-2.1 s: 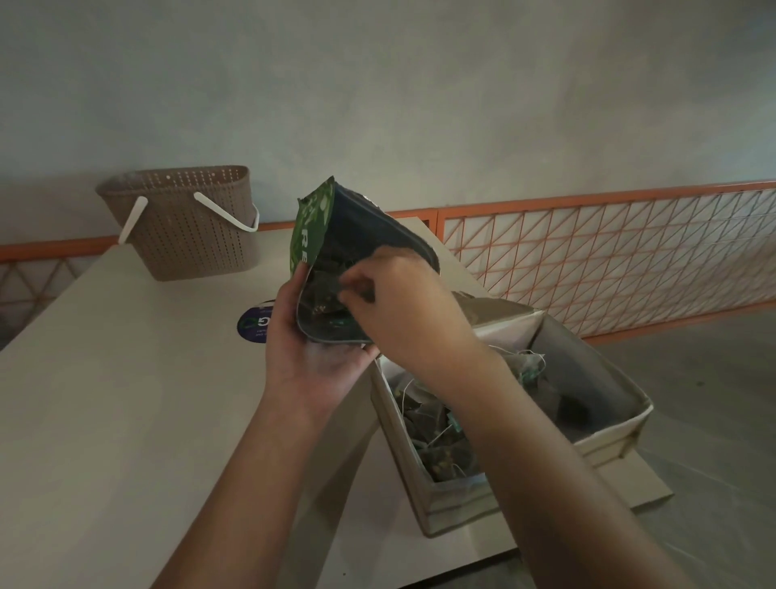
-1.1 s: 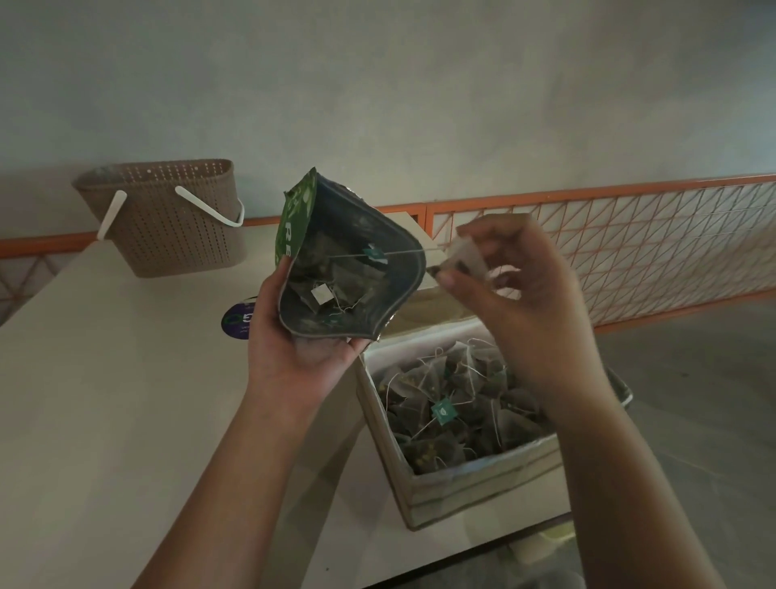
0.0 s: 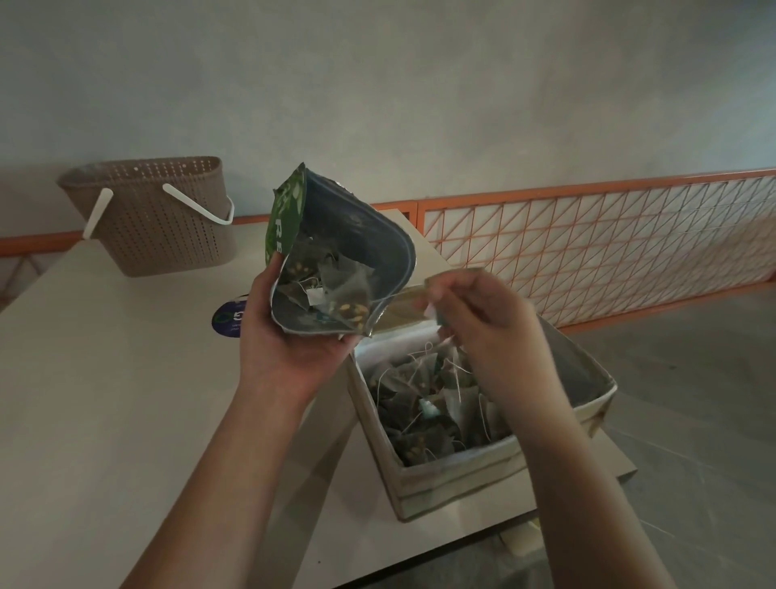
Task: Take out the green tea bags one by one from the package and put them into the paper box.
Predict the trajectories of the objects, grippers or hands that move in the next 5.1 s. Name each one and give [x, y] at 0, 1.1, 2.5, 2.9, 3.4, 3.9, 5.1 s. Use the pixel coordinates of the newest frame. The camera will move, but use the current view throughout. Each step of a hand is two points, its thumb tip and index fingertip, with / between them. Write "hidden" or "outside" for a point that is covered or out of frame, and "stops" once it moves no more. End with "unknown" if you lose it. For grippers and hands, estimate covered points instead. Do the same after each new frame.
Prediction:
green tea pouch: [336, 253] [339, 251] [299, 205] [326, 221] [342, 244] [351, 249] [344, 250]
pyramid tea bag: hidden hidden hidden hidden [356, 291] [406, 280] hidden
left hand: [293, 257]/[334, 248] [297, 255]/[339, 250] [278, 219]/[335, 214] [315, 224]/[364, 223] [313, 241]/[361, 244] [322, 245]/[360, 246] [308, 256]/[354, 246]
right hand: [435, 295]/[425, 293] [453, 391]/[441, 369] [330, 183]/[315, 139] [366, 187]/[352, 150] [357, 277]/[387, 263] [411, 283]/[421, 286] [386, 281]/[387, 280]

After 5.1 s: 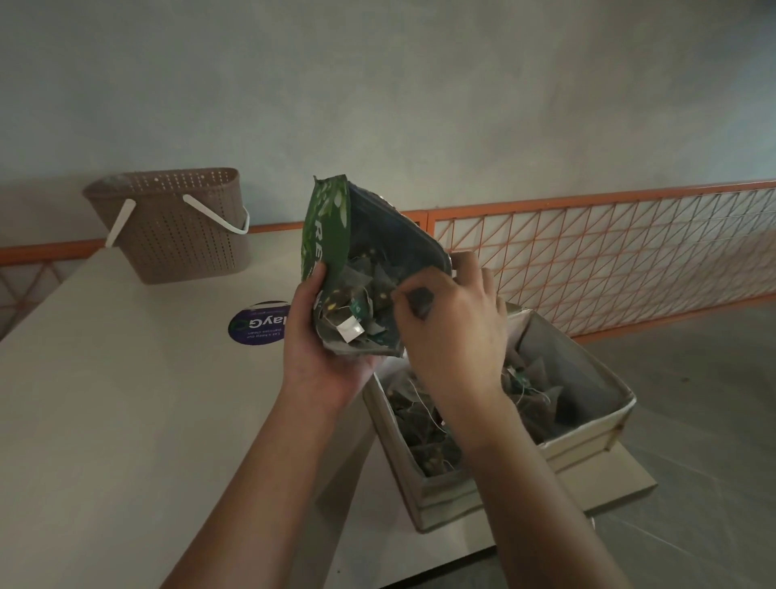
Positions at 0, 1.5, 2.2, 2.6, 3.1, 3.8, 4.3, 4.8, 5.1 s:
green tea pouch: [364, 261] [368, 265] [351, 249] [359, 260] [367, 265] [365, 251] [370, 254] [372, 262] [372, 262]
pyramid tea bag: hidden [345, 286] [371, 285] [481, 282] [426, 421] stops
pyramid tea bag: hidden hidden hidden hidden hidden hidden [360, 317] [439, 320] hidden
left hand: [330, 267]/[372, 257] [326, 267]/[368, 256] [318, 267]/[358, 256] [316, 265]/[353, 255] [325, 266]/[361, 255] [329, 269]/[373, 262] [335, 267]/[375, 263] [333, 264]/[372, 258] [331, 264]/[362, 258]
right hand: [405, 292]/[406, 291] [440, 305]/[434, 299] [360, 289]/[364, 282] [449, 291]/[464, 257] [435, 323]/[435, 307] [339, 326]/[373, 319] [377, 303]/[381, 304] [510, 221]/[501, 228] [435, 303]/[434, 291]

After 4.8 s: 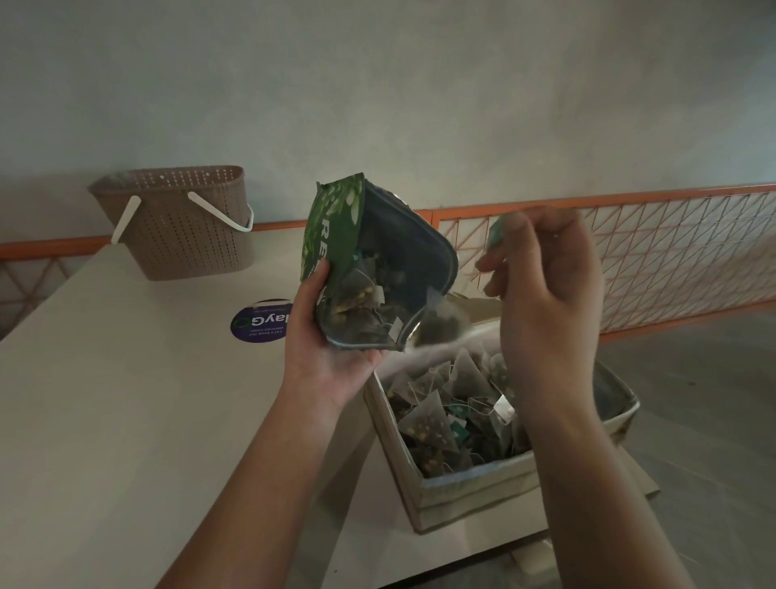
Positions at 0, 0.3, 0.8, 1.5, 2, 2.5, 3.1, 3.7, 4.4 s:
pyramid tea bag: [361, 324] [364, 325] [364, 327] [366, 331] [368, 330] [371, 331] [404, 315] [465, 368] hidden
right hand: [513, 222]/[503, 228] [436, 303]/[436, 291] [415, 317]/[411, 317] [415, 328]/[414, 322] [414, 323]/[409, 322] [420, 300]/[420, 285] [518, 226]/[527, 224] [478, 308]/[465, 322] [380, 291]/[369, 266]

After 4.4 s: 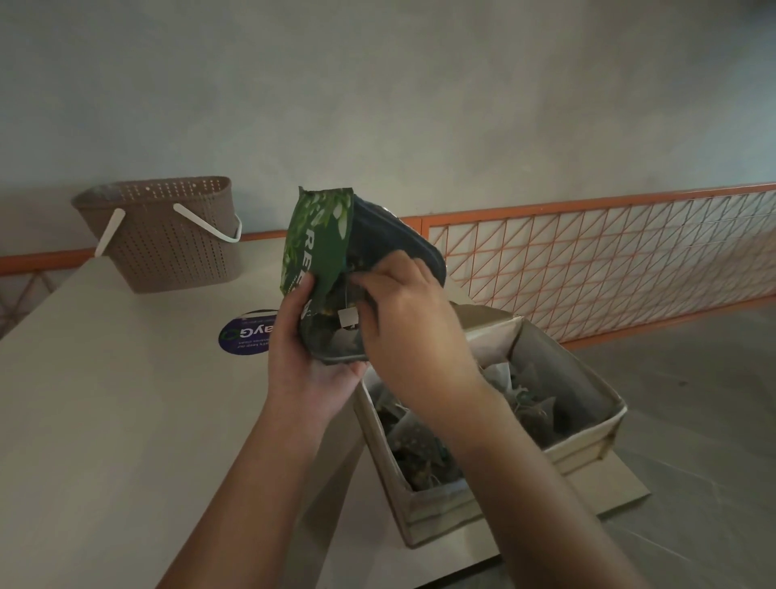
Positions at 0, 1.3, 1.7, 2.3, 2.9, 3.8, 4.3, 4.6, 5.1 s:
green tea pouch: [353, 257] [350, 265] [351, 264] [341, 232] [352, 251] [364, 255] stops
pyramid tea bag: hidden hidden hidden hidden [350, 310] [449, 317] [469, 345] hidden hidden
left hand: [315, 281]/[353, 272] [307, 268]/[347, 259] [310, 254]/[365, 247] [314, 227]/[368, 218] [320, 237]/[366, 234] [326, 247]/[366, 242] [330, 251]/[368, 250] [329, 252]/[366, 250] [331, 254]/[374, 253]
right hand: [366, 301]/[355, 276] [417, 336]/[422, 354] [377, 202]/[362, 182] [379, 199]/[364, 153] [380, 224]/[390, 169] [453, 321]/[458, 317] [485, 343]/[475, 327] [485, 357]/[468, 353] [408, 298]/[398, 279]

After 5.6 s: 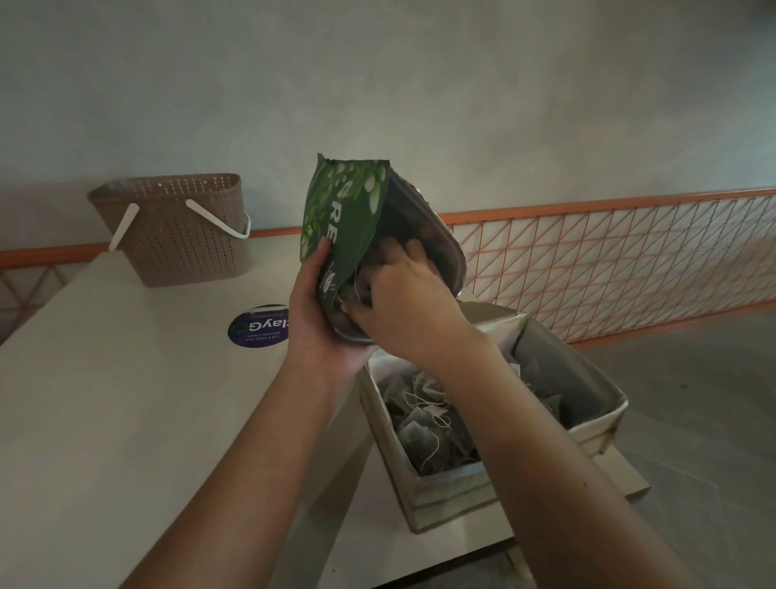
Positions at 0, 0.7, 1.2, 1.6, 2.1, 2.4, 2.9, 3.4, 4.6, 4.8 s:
green tea pouch: [372, 237] [371, 239] [375, 243] [386, 248] [374, 245] [376, 250] [377, 248] [380, 247] stops
pyramid tea bag: hidden [415, 298] [421, 318] [440, 327] hidden hidden hidden hidden hidden hidden
pyramid tea bag: hidden [390, 255] [417, 273] [428, 280] [423, 301] [431, 308] [464, 302] hidden hidden hidden
pyramid tea bag: hidden hidden [376, 303] [389, 306] [379, 304] [383, 308] [383, 306] [394, 305] [414, 365] [422, 365]
left hand: [333, 245]/[370, 245] [332, 236]/[373, 233] [333, 243]/[372, 241] [347, 245]/[392, 245] [341, 241]/[380, 238] [339, 247]/[380, 247] [341, 247]/[377, 242] [340, 247]/[381, 242] [345, 244]/[384, 238] [348, 244]/[387, 238]
right hand: [346, 292]/[360, 291] [442, 226]/[440, 220] [484, 274]/[497, 241] [404, 328]/[449, 292] [444, 337]/[445, 303] [416, 323]/[420, 299] [478, 305]/[470, 287] [411, 308]/[429, 272] [434, 346]/[436, 326] [392, 356]/[405, 341]

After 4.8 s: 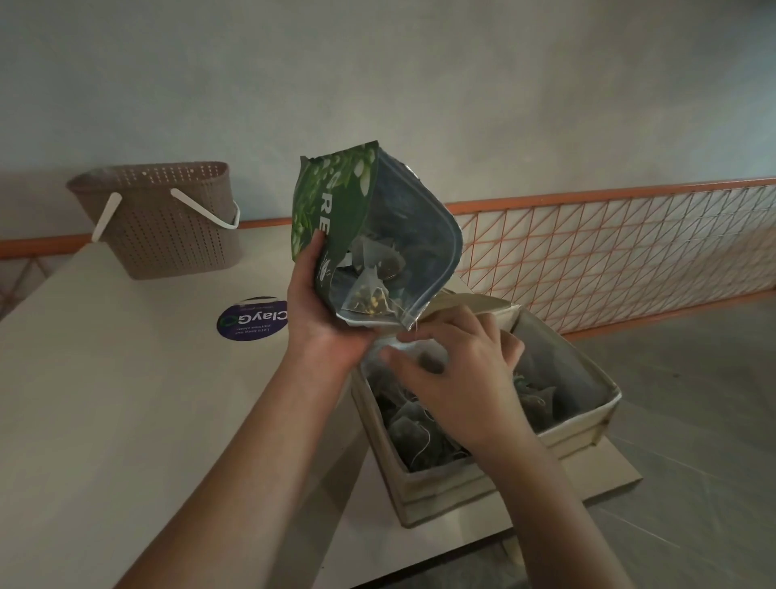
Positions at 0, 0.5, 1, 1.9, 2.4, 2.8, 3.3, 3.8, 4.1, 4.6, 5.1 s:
green tea pouch: [372, 234] [363, 234] [369, 233] [375, 235] [374, 230] [376, 240] [364, 237] [367, 242] [370, 254] stops
pyramid tea bag: [412, 358] [446, 356] hidden hidden hidden hidden hidden hidden hidden hidden hidden
pyramid tea bag: [367, 295] [360, 293] [369, 296] [395, 361] hidden hidden hidden hidden hidden hidden hidden
pyramid tea bag: hidden hidden hidden [382, 259] [381, 253] [386, 265] [484, 215] [515, 305] hidden hidden hidden
left hand: [336, 234]/[377, 227] [326, 234]/[367, 229] [326, 240]/[369, 235] [337, 230]/[381, 227] [335, 230]/[377, 228] [334, 237]/[376, 238] [321, 238]/[364, 238] [325, 241]/[367, 235] [324, 253]/[372, 245] stops
right hand: [381, 349]/[396, 333] [429, 356]/[441, 352] [364, 290]/[381, 276] [427, 328]/[427, 319] [407, 314]/[410, 323] [421, 258]/[414, 266] [527, 163]/[515, 164] [526, 262]/[513, 268] [508, 331]/[493, 322] [457, 373]/[454, 358] [510, 360]/[491, 337]

